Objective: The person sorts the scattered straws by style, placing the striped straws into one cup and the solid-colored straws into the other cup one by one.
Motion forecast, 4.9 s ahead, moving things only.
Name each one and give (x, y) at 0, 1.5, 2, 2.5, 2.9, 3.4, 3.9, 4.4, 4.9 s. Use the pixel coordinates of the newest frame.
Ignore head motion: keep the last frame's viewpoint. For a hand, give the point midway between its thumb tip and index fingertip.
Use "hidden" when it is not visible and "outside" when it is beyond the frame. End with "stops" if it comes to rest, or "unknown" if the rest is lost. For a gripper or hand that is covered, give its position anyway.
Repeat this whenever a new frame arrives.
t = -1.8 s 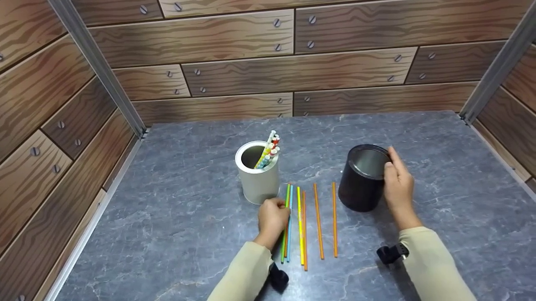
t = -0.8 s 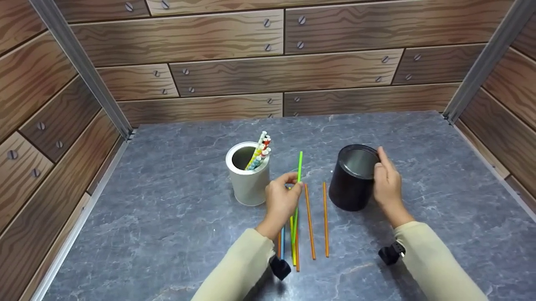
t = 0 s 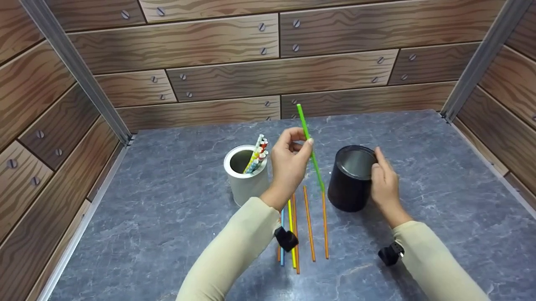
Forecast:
green straw: (311, 148) (341, 160) (347, 161) (347, 159) (347, 160) (344, 160) stops
left hand: (316, 142) (346, 159) (353, 162) (353, 164) (353, 165) (345, 169) (332, 172) (302, 181) (291, 195)

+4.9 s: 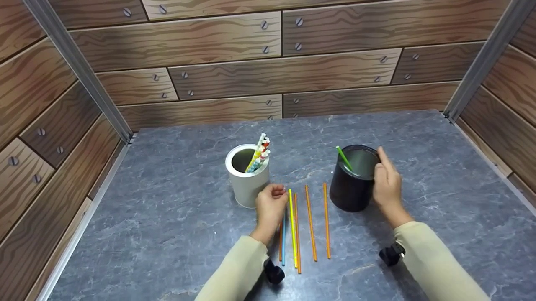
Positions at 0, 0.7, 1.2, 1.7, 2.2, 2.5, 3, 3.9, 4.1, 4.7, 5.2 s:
orange straw: (281, 232) (281, 232) (286, 227) (287, 225) (286, 224) (290, 220) (296, 206) (301, 172) (303, 164) (308, 149) (317, 148)
left hand: (292, 194) (291, 206) (293, 207) (295, 206) (295, 204) (298, 199) (301, 185) (301, 157) (301, 152) (301, 144) (311, 146)

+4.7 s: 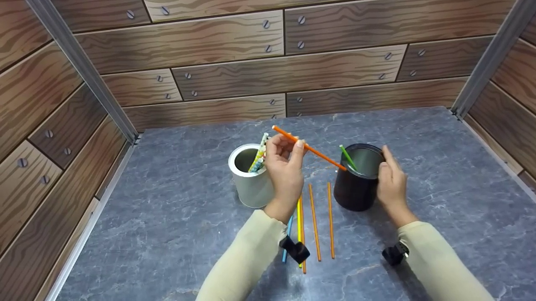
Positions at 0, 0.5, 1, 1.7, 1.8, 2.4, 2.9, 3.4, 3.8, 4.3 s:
orange straw: (310, 149) (319, 147) (330, 154) (344, 162) (345, 163) (356, 167) stops
left hand: (304, 144) (314, 145) (327, 152) (343, 162) (343, 162) (340, 166) (324, 172) (312, 182) (301, 194) (299, 208)

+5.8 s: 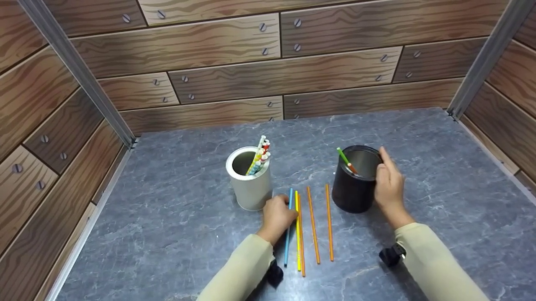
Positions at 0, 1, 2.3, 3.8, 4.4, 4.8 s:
blue straw: (288, 227) (286, 227) (303, 200) (312, 158) (325, 160) (333, 162)
left hand: (299, 212) (295, 210) (306, 184) (308, 160) (319, 161) (323, 163)

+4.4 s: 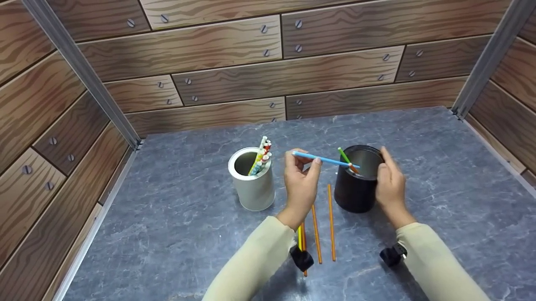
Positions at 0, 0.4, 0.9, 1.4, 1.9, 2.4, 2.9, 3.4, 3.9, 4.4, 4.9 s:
blue straw: (327, 160) (334, 162) (355, 166) stops
left hand: (320, 161) (324, 163) (330, 166) (327, 169) (317, 175) (312, 189) (308, 203) (306, 211) (313, 212) stops

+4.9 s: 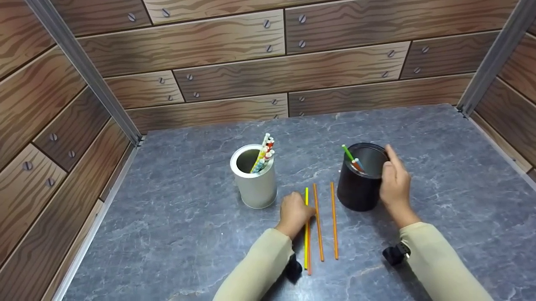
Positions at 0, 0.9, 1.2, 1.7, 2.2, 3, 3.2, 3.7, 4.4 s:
yellow straw: (307, 228) (306, 225) (306, 220) (308, 201) (310, 180) (311, 154) (315, 156) (329, 158) (359, 165)
left hand: (315, 212) (311, 207) (309, 201) (308, 185) (307, 172) (303, 154) (309, 156) (326, 159) (344, 170)

